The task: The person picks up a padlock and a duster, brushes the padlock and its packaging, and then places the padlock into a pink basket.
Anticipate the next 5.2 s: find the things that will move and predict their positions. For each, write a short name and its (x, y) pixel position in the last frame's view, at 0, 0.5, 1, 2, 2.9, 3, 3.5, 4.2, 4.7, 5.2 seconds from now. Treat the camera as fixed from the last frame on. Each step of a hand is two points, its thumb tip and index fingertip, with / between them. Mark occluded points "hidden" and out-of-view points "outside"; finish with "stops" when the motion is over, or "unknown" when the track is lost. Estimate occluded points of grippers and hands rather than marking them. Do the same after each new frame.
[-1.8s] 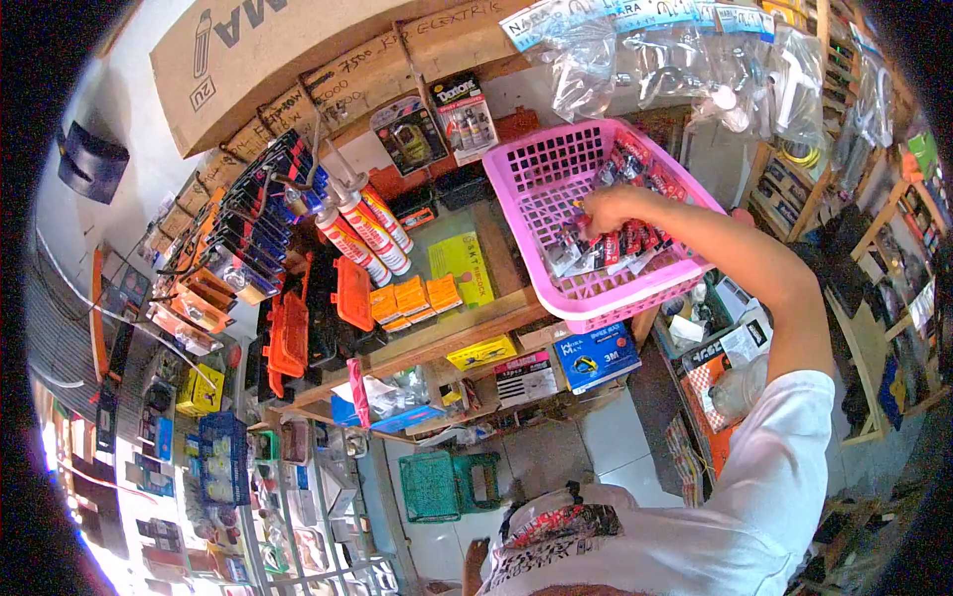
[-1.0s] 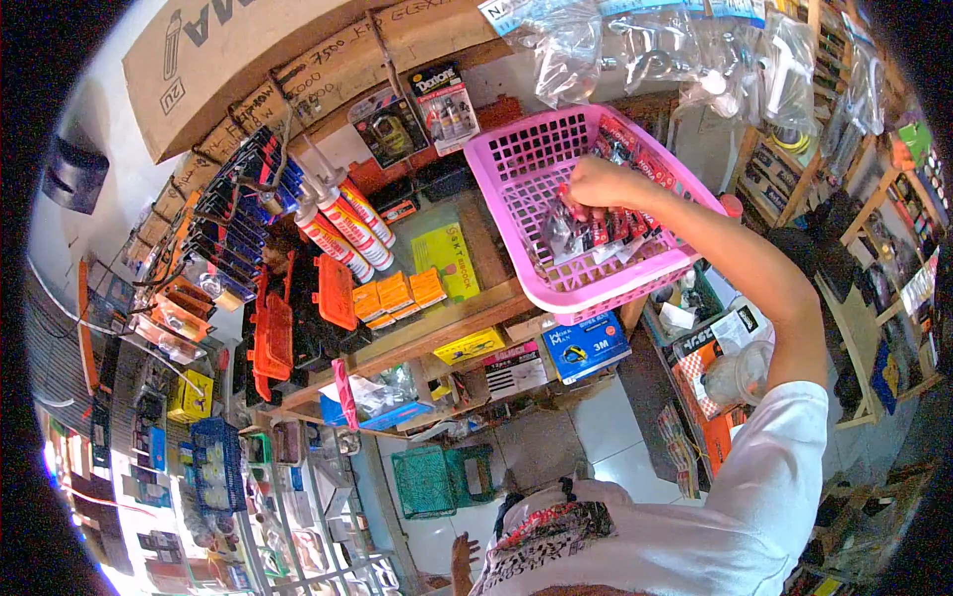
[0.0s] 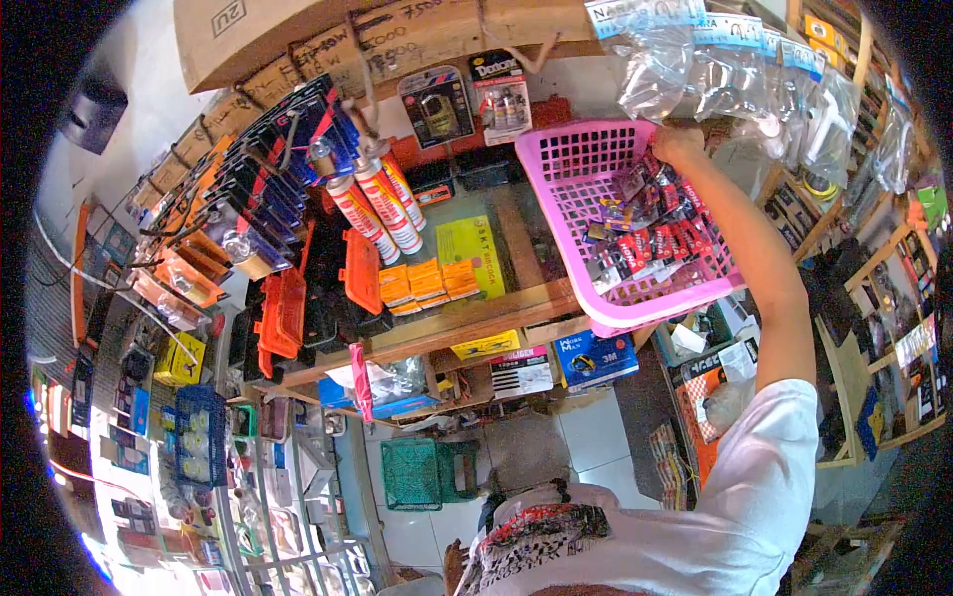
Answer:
padlock in red-topped blister pack: (655, 164) (634, 187) (638, 167) (497, 494) (405, 489) (409, 487) (462, 489) (498, 419) (482, 401) (482, 397)
black feather duster with pink handle: (334, 298) (334, 298) (334, 298) (334, 298) (336, 310) (335, 316) (380, 419) (495, 452) (539, 404) (534, 416)
left hand: (469, 533)/(463, 529) (466, 529)/(461, 524) (458, 530)/(454, 525) (462, 481)/(528, 477) (388, 485)/(420, 476) (391, 484)/(422, 475) (433, 474)/(462, 463) (464, 441)/(495, 417) (444, 396)/(478, 363) (460, 398)/(494, 359)
right hand: (658, 142)/(658, 131) (633, 161)/(644, 157) (649, 137)/(656, 147) (486, 469)/(504, 467) (351, 373)/(342, 369) (361, 397)/(355, 391) (492, 489)/(487, 483) (569, 501)/(561, 483) (592, 484)/(586, 471) (602, 492)/(595, 474)

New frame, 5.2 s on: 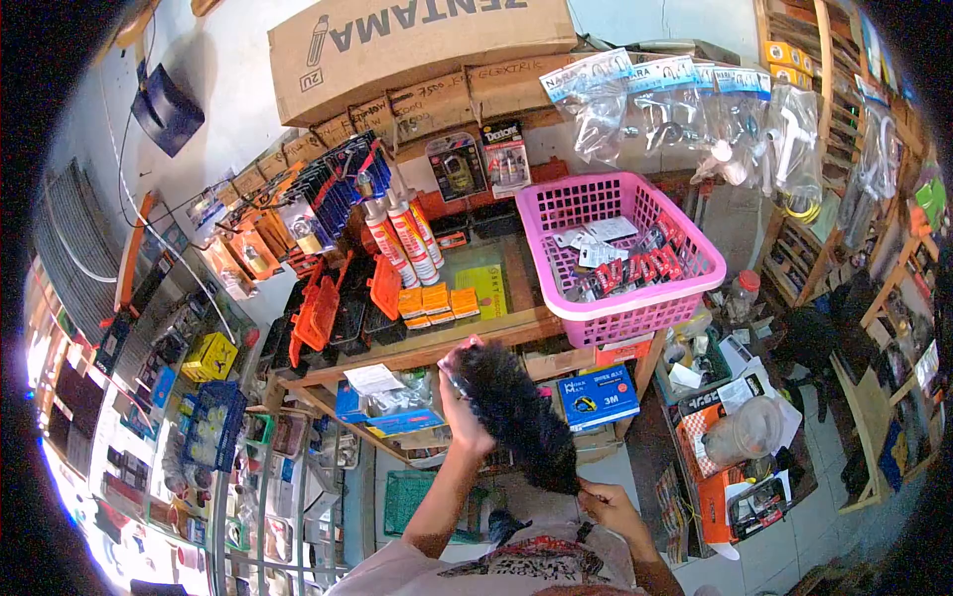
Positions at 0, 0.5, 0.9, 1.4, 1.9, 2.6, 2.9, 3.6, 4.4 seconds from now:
padlock in red-topped blister pack: (460, 368) (472, 343) (491, 358) (478, 352) (487, 356) (502, 350) (514, 412) (553, 481) (549, 487)
black feather duster with pink handle: (517, 417) (535, 412) (567, 400) (552, 421) (536, 439) (545, 428) (564, 418) (624, 463) (602, 474)
left hand: (441, 364)/(473, 340) (449, 341)/(492, 320) (449, 339)/(496, 318) (435, 349)/(474, 324) (448, 348)/(494, 329) (475, 358)/(511, 333) (503, 388)/(535, 375) (529, 450)/(572, 468) (519, 438)/(566, 443)
right hand: (579, 499)/(574, 482) (595, 497)/(592, 480) (616, 497)/(612, 480) (618, 496)/(611, 484) (611, 500)/(605, 491) (612, 506)/(608, 489) (606, 509)/(603, 493) (682, 523)/(673, 511) (670, 523)/(658, 511)

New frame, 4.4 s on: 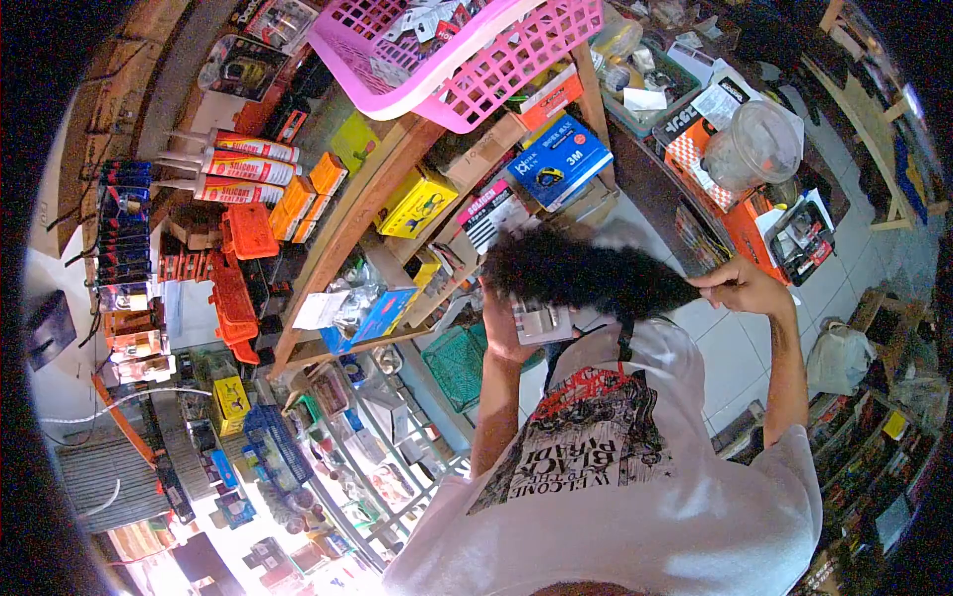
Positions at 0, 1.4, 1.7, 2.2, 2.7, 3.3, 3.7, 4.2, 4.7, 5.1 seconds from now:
padlock in red-topped blister pack: (541, 316) (540, 315) (524, 257) (540, 312) (534, 318) (498, 290) (478, 277) (491, 252) (490, 265) (490, 277)
black feather duster with pink handle: (591, 277) (590, 287) (590, 311) (599, 276) (602, 281) (600, 300) (574, 317) (509, 304) (527, 287) (563, 276)
left hand: (473, 276)/(530, 252) (481, 272)/(530, 251) (471, 270)/(516, 250) (474, 269)/(524, 241) (479, 275)/(535, 252) (458, 281)/(511, 253) (438, 297)/(484, 254) (455, 296)/(480, 248) (462, 293)/(490, 237) (451, 277)/(494, 227)
right hand: (710, 300)/(690, 290) (708, 312)/(689, 303) (708, 305)/(691, 295) (712, 299)/(694, 290) (716, 308)/(699, 301) (720, 317)/(703, 307) (690, 323)/(673, 314) (620, 352)/(609, 338) (633, 348)/(622, 329) (663, 350)/(654, 333)

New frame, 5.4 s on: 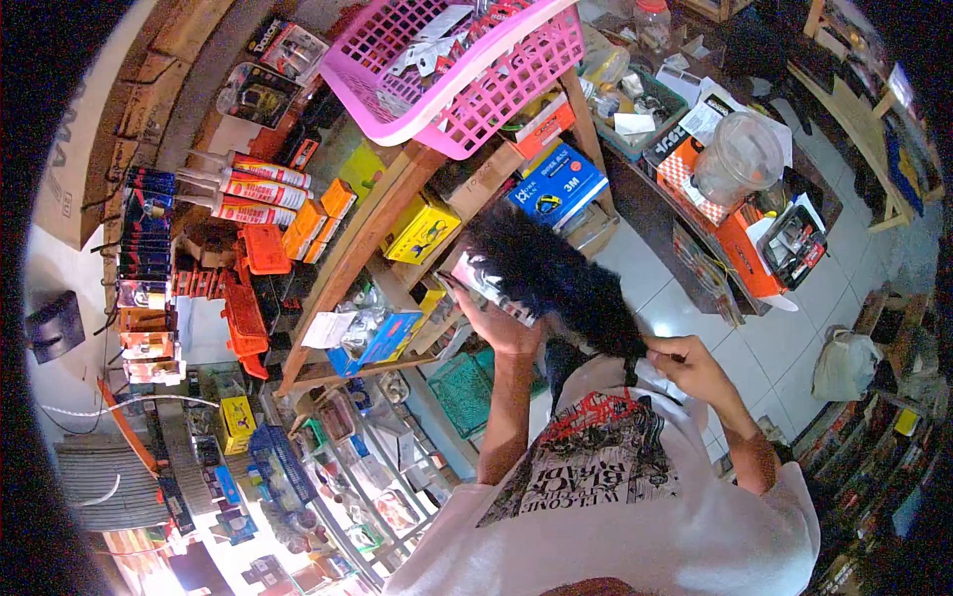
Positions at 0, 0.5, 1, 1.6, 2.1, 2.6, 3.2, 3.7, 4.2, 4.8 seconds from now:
padlock in red-topped blister pack: (493, 289) (467, 247) (483, 209) hidden hidden (507, 226) (512, 188) (542, 174) (509, 190) (515, 205)
black feather duster with pink handle: (558, 283) (535, 296) (569, 277) (574, 246) (562, 245) (588, 222) (571, 243) (587, 244) (588, 220) (591, 223)
left hand: (460, 279)/(491, 239) (431, 281)/(454, 239) (455, 226)/(489, 198) (490, 210)/(517, 199) (479, 223)/(512, 210) (458, 215)/(483, 195) (497, 200)/(531, 193) (518, 182)/(553, 180) (509, 189)/(541, 185) (525, 202)/(540, 183)
right hand: (652, 363)/(640, 348) (651, 348)/(637, 331) (690, 302)/(675, 282) (682, 310)/(668, 290) (671, 264)/(657, 253) (682, 261)/(668, 247) (674, 286)/(660, 271) (681, 316)/(668, 296) (675, 307)/(659, 289) (692, 294)/(679, 278)

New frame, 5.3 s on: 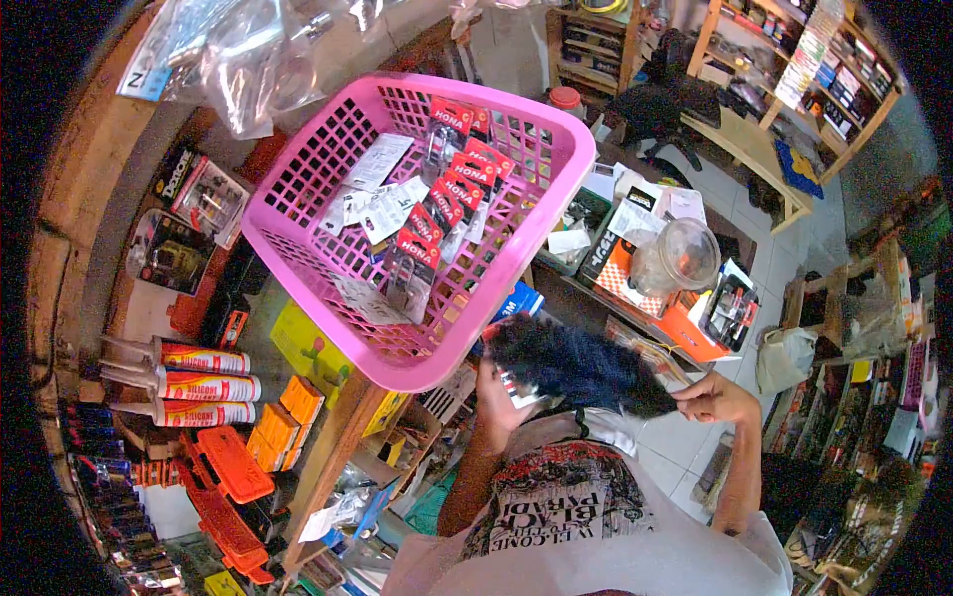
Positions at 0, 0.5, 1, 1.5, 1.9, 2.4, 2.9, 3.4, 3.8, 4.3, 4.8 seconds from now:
padlock in red-topped blister pack: (515, 384) (516, 388) (517, 392) (521, 382) (510, 400) (494, 394) (469, 383) (448, 373) (433, 366) hidden hidden
black feather duster with pink handle: (581, 367) (575, 381) (579, 367) (581, 356) (562, 369) (560, 370) (557, 390) (546, 391) (512, 394) (493, 384) (492, 384)
left hand: (495, 345)/(536, 332) (494, 356)/(523, 343) (481, 353)/(516, 342) (482, 355)/(513, 343) (479, 361)/(512, 347) (465, 370)/(493, 351) (452, 368)/(471, 351) (456, 391)/(465, 368) (425, 379)/(439, 351) (410, 384)/(426, 350) (407, 381)/(424, 350)
right hand: (686, 412)/(671, 400) (683, 394)/(670, 385) (682, 394)/(667, 382) (681, 394)/(667, 385) (670, 391)/(653, 381) (655, 397)/(642, 390) (664, 399)/(650, 391) (656, 408)/(643, 403) (620, 407)/(604, 399) (591, 413)/(579, 401) (584, 411)/(572, 400)

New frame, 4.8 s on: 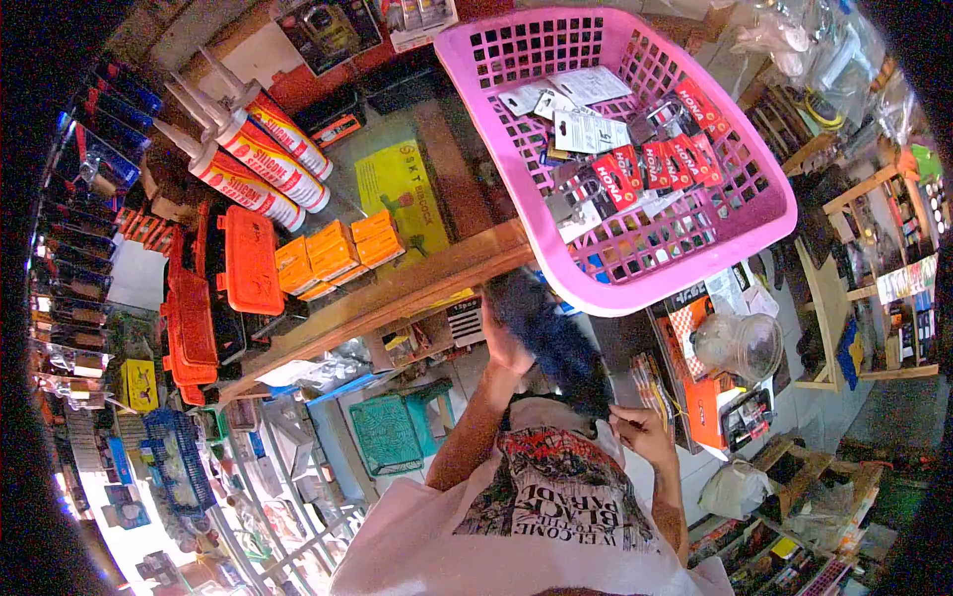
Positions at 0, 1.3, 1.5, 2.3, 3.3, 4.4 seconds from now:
padlock in red-topped blister pack: hidden (530, 295) (528, 296) (526, 286) (499, 316) (515, 293)
left hand: (490, 289)/(527, 272) (478, 295)/(510, 277) (479, 293)/(507, 277) (479, 290)/(511, 269) (457, 297)/(496, 279) (477, 301)/(504, 287)

